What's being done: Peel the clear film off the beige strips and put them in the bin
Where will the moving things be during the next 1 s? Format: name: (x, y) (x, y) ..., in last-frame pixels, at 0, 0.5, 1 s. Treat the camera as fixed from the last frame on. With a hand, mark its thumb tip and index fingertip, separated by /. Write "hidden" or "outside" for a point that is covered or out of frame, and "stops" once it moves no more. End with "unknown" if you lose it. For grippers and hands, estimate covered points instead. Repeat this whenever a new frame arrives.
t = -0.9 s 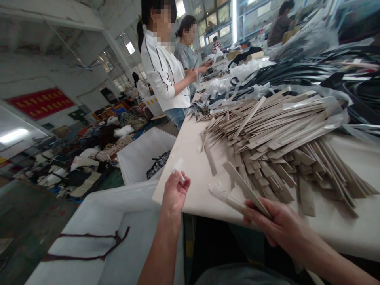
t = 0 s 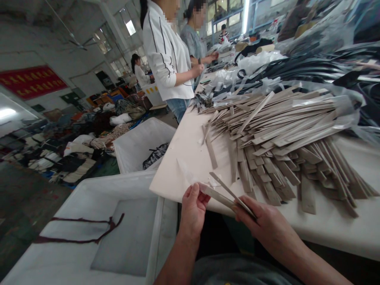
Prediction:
beige strip: (235, 207) (232, 204) (225, 205)
left hand: (197, 184)/(200, 185) (203, 186)/(204, 188) (206, 187)/(207, 189)
right hand: (235, 206)/(240, 215) (231, 203)/(238, 213) (231, 211)/(236, 228)

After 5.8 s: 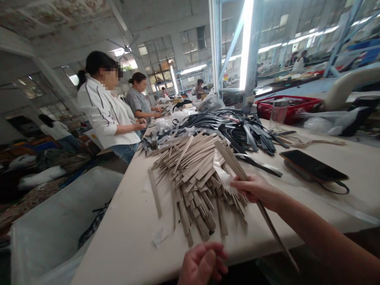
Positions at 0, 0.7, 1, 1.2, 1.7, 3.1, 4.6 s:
beige strip: (252, 194) (216, 227) (205, 258) (194, 271) (179, 253) (165, 260) outside
beige strip: (249, 184) (222, 224) (219, 246) (218, 253) (209, 266) (184, 261) hidden
clear plastic film sleeve: (223, 174) (192, 218) (82, 237) (109, 242) (109, 258) (137, 246) outside
right hand: (228, 180)/(234, 186) (213, 230)/(218, 242) (208, 250)/(219, 279) (200, 268)/(211, 278) (203, 270)/(204, 259) (174, 272)/outside unknown

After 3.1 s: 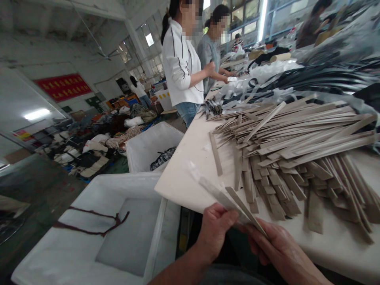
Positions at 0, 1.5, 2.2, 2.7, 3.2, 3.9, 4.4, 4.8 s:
beige strip: (235, 210) (133, 209) hidden hidden hidden hidden hidden hidden
beige strip: (254, 222) hidden hidden (287, 209) (241, 217) (251, 222) (246, 229) (246, 229)
clear plastic film sleeve: (208, 186) (126, 188) hidden hidden hidden hidden hidden hidden
clear plastic film sleeve: hidden hidden hidden (202, 161) (217, 187) (208, 191) (214, 188) (217, 187)
left hand: (233, 205)/(237, 206) (130, 191)/(130, 195) (210, 142)/(209, 142) (203, 158)/(200, 161) (214, 211)/(210, 211) (212, 194)/(212, 198) (216, 191)/(216, 194) (221, 195)/(220, 197)

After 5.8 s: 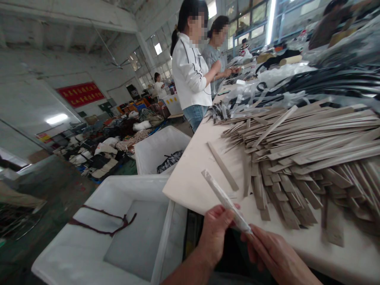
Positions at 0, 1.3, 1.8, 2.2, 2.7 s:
beige strip: (235, 212) (228, 214) (213, 203) (124, 191) (159, 226)
clear plastic film sleeve: (224, 198) (217, 202) (202, 190) (115, 174) hidden
left hand: (227, 203)/(232, 201) (208, 192)/(216, 190) (213, 200)/(223, 203) (118, 178)/(123, 177) (155, 208)/(153, 212)
right hand: (243, 229)/(241, 243) (235, 226)/(240, 241) (224, 214)/(217, 212) (240, 177)/(237, 173) (215, 162)/(219, 158)

